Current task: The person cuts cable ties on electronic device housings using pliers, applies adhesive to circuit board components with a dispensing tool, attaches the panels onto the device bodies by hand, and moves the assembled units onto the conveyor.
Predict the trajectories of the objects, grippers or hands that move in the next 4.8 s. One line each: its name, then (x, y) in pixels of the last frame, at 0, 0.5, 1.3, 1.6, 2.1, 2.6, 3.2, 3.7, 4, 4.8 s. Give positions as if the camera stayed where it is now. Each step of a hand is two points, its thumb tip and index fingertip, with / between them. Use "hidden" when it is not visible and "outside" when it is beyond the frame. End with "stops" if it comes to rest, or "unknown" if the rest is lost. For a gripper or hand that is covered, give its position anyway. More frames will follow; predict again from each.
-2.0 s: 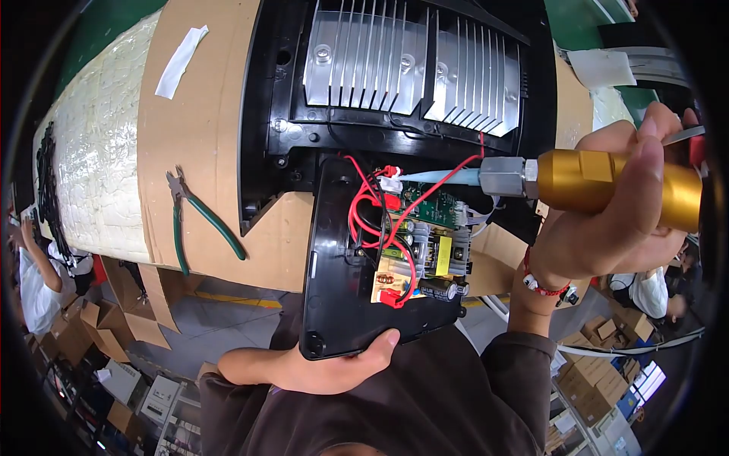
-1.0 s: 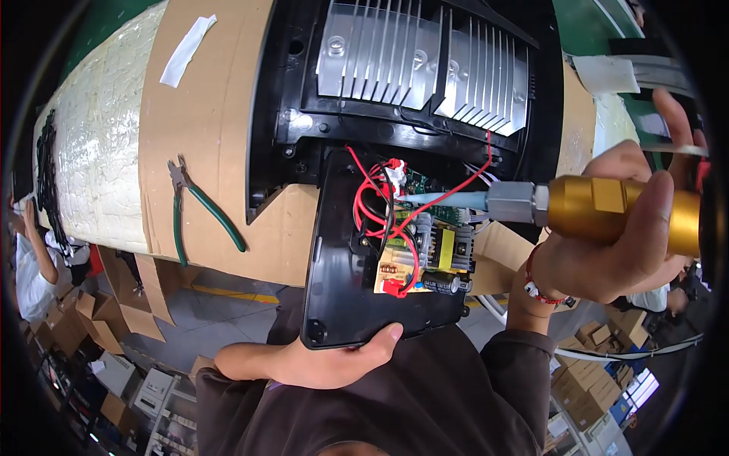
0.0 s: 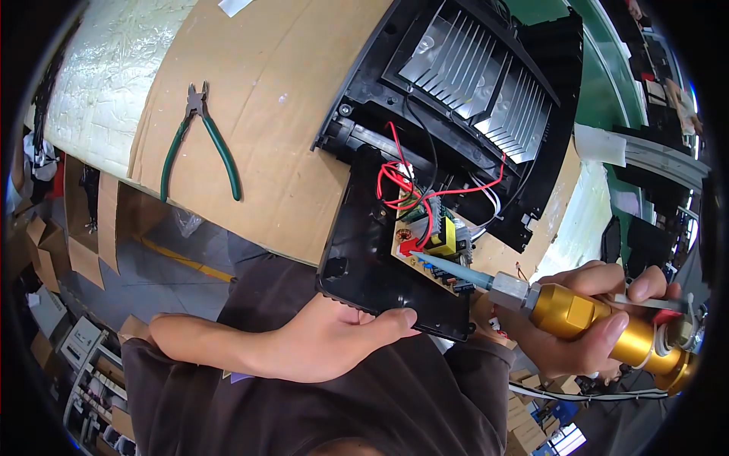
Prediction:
gold adhesive dispenser: (581, 316) (622, 309) (607, 243) stops
black device housing with heat sinks: (461, 103) (461, 103) (476, 91) (468, 79) (480, 50) (604, 109) (613, 106) (627, 128) (577, 60) (596, 94)
black panel with circuit board: (393, 251) (389, 249) (474, 269) (467, 242) (458, 182) hidden hidden hidden hidden hidden
left hand: (407, 316)/(418, 300) (344, 302)/(362, 259) (424, 255)/(369, 179) (432, 205)/(388, 144) (424, 143)/(390, 59) unknown
right hand: (611, 312)/(639, 279) (647, 308)/(666, 283) (498, 303)/(566, 231) (508, 260)/(560, 214) (512, 224)/(557, 195) unknown

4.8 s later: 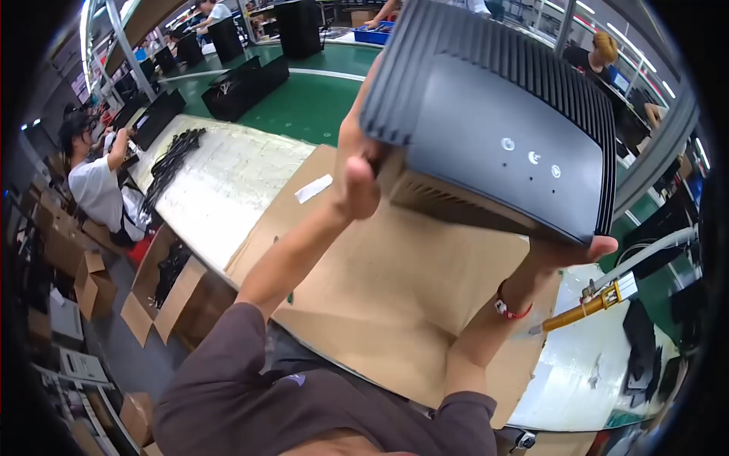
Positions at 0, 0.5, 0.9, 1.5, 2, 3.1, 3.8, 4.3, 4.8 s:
black device housing with heat sinks: (467, 205) (512, 169) (515, 135) (506, 133) (505, 128) (520, 130) (480, 154) stops
black panel with circuit board: (501, 131) (514, 133) (522, 113) (529, 91) (533, 74) (549, 77) hidden hidden hidden
left hand: (335, 130)/(377, 103) (447, 125)/(442, 94) (494, 84)/(502, 65) (497, 72)/(484, 45) (490, 91)/(475, 52) (489, 127)/(472, 104) (478, 107)/(458, 95) (450, 107)/(442, 107) (445, 112)/(438, 110)
right hand: (604, 252)/(577, 165) (583, 192)/(579, 150) (543, 158)/(547, 154) (507, 165)/(527, 172) (526, 166)/(536, 172) (531, 167)/(548, 176) (501, 154)/(518, 158) (503, 152)/(524, 150) (507, 151)/(526, 147)

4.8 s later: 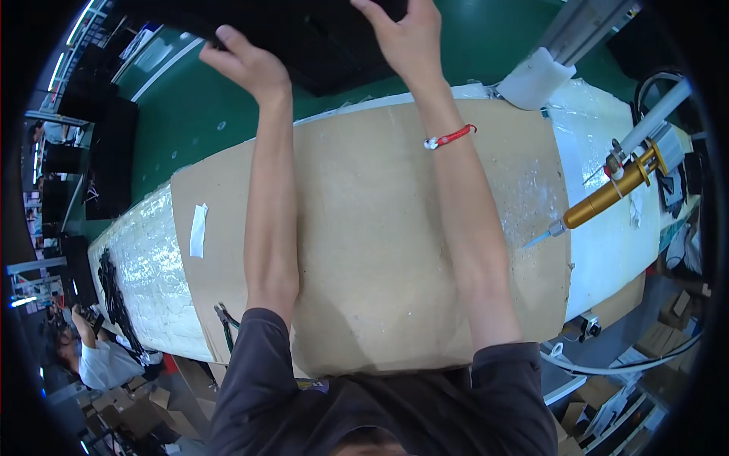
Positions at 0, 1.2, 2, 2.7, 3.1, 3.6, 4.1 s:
black device housing with heat sinks: (319, 34) outside stops
black device housing with heat sinks: (111, 160) (111, 160) (114, 173) (111, 165) (169, 312) (290, 330) (282, 321)
black panel with circuit board: hidden (61, 278) (80, 193) (65, 184) (102, 360) (239, 372) (245, 337)
white cable tie tail: hidden hidden hidden hidden (162, 356) (371, 364) (367, 363)
left hand: (221, 33)/(223, 35) (172, 317)/(177, 318) (182, 347)/(184, 358) (174, 343)/(173, 348) (161, 366)/(129, 358) (258, 396)/(216, 371) (238, 354)/(217, 354)
right hand: outside (198, 115)/(199, 75) (95, 171)/(117, 166) (93, 149)/(102, 154) (135, 279)/(149, 268) (370, 297)/(341, 273) (425, 387)/(403, 358)

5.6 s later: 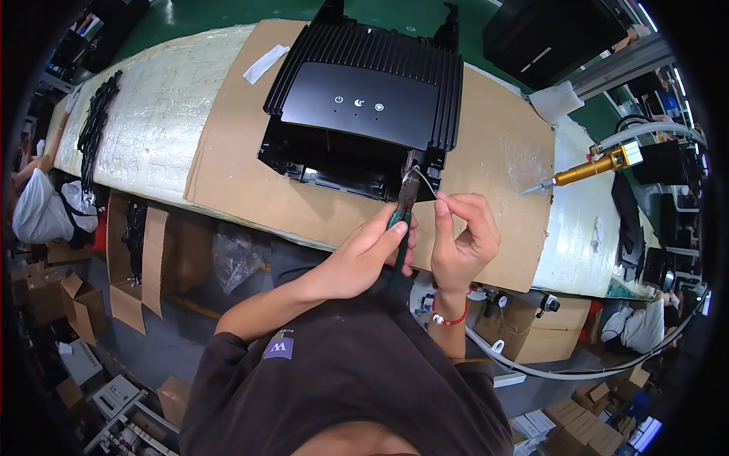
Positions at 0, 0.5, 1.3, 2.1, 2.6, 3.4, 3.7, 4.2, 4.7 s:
gold adhesive dispenser: (589, 170) (589, 170) (589, 170) (589, 170) (591, 170) (558, 201) (543, 190) (534, 192) (531, 191)
green-handled cutting pliers: (403, 210) (377, 227) (228, 202) (255, 179) stops
black panel with circuit board: (362, 91) (362, 91) (362, 91) (327, 245) (382, 251) (370, 251) (365, 247) hidden hidden
white cable tie tail: (428, 185) (274, 179) hidden hidden hidden hidden hidden hidden hidden
left hand: (401, 222)/(418, 227) (367, 245)/(367, 257) (221, 212)/(241, 210) (272, 288)/(329, 271) (358, 283)/(375, 253) (352, 296)/(358, 253) (356, 293)/(370, 269) unknown
right hand: (439, 201)/(442, 199) (287, 178)/(249, 170) (228, 16)/outside (319, 329)/(331, 315) (587, 168)/(597, 175) (544, 176)/(572, 149) (527, 165)/(558, 142) (518, 165)/(552, 148) (512, 165)/(548, 149)

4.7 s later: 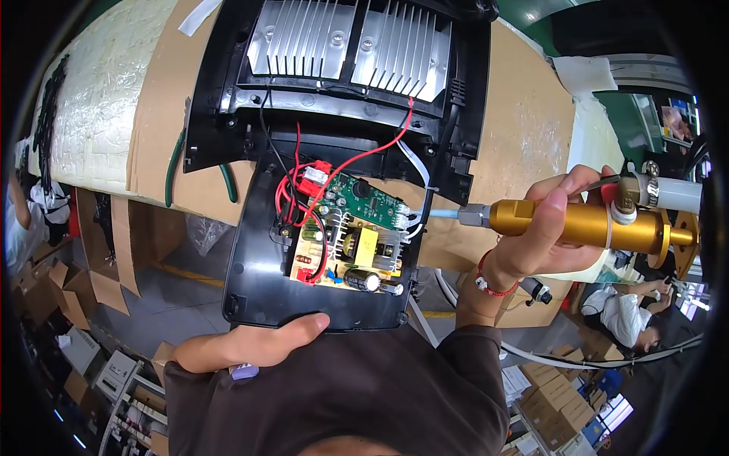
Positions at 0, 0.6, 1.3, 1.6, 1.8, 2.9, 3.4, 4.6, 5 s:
gold adhesive dispenser: (572, 223) (574, 226) (574, 229) (584, 255) (582, 258) (567, 259) (572, 252) (581, 138) (577, 131)
black panel with circuit board: hidden (325, 248) (324, 250) (343, 264) (347, 267) (351, 256) (343, 254) (342, 249) (339, 246)
right hand: (560, 186)/(606, 167) (563, 189)/(606, 165) (567, 192)/(608, 166) (595, 220)/(635, 194) (574, 229)/(622, 190) (551, 230)/(609, 193) (569, 220)/(612, 185) (547, 88)/(619, 89) (538, 85)/(617, 84)

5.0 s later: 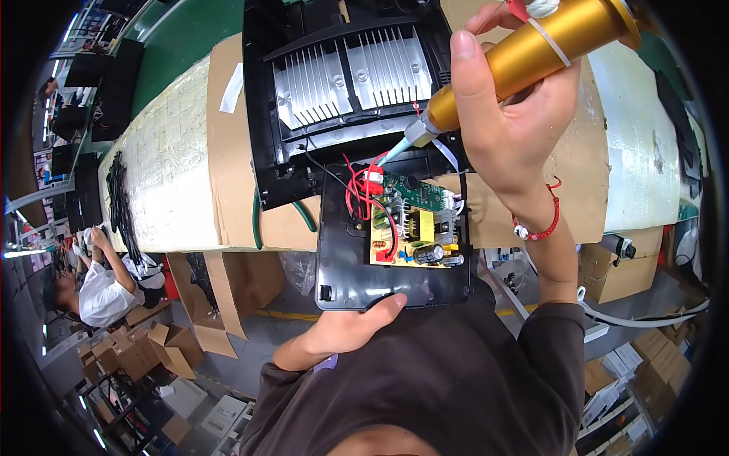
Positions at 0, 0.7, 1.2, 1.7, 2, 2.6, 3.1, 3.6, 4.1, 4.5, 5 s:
gold adhesive dispenser: (522, 59) (522, 65) (523, 74) (526, 83) (534, 89) (592, 172) (586, 187) (578, 188) (596, 170) (648, 89) (683, 121)
black panel with circuit board: (394, 239) (392, 237) (391, 236) (391, 237) (399, 247) (428, 268) (429, 268) (427, 265) (425, 264) (412, 272) (384, 224)
left hand: (400, 295)/(405, 273) (397, 295)/(408, 267) (396, 294)/(404, 271) (394, 295)/(403, 273) (391, 319)/(405, 287) (392, 262)/(368, 259) (397, 270)/(371, 265) (395, 266)/(367, 258) (387, 266)/(361, 252) (366, 299)/(309, 249) (287, 214)/(268, 189)
right hand: (446, 49)/outside (478, 39)/(517, 5) (482, 44)/(525, 14) (485, 53)/(517, 8) (506, 25)/outside (596, 112)/(603, 37) (593, 142)/(607, 53) (583, 135)/(603, 51) (611, 118)/(627, 41) (636, 71)/(648, 65) (575, 188)/(602, 110)

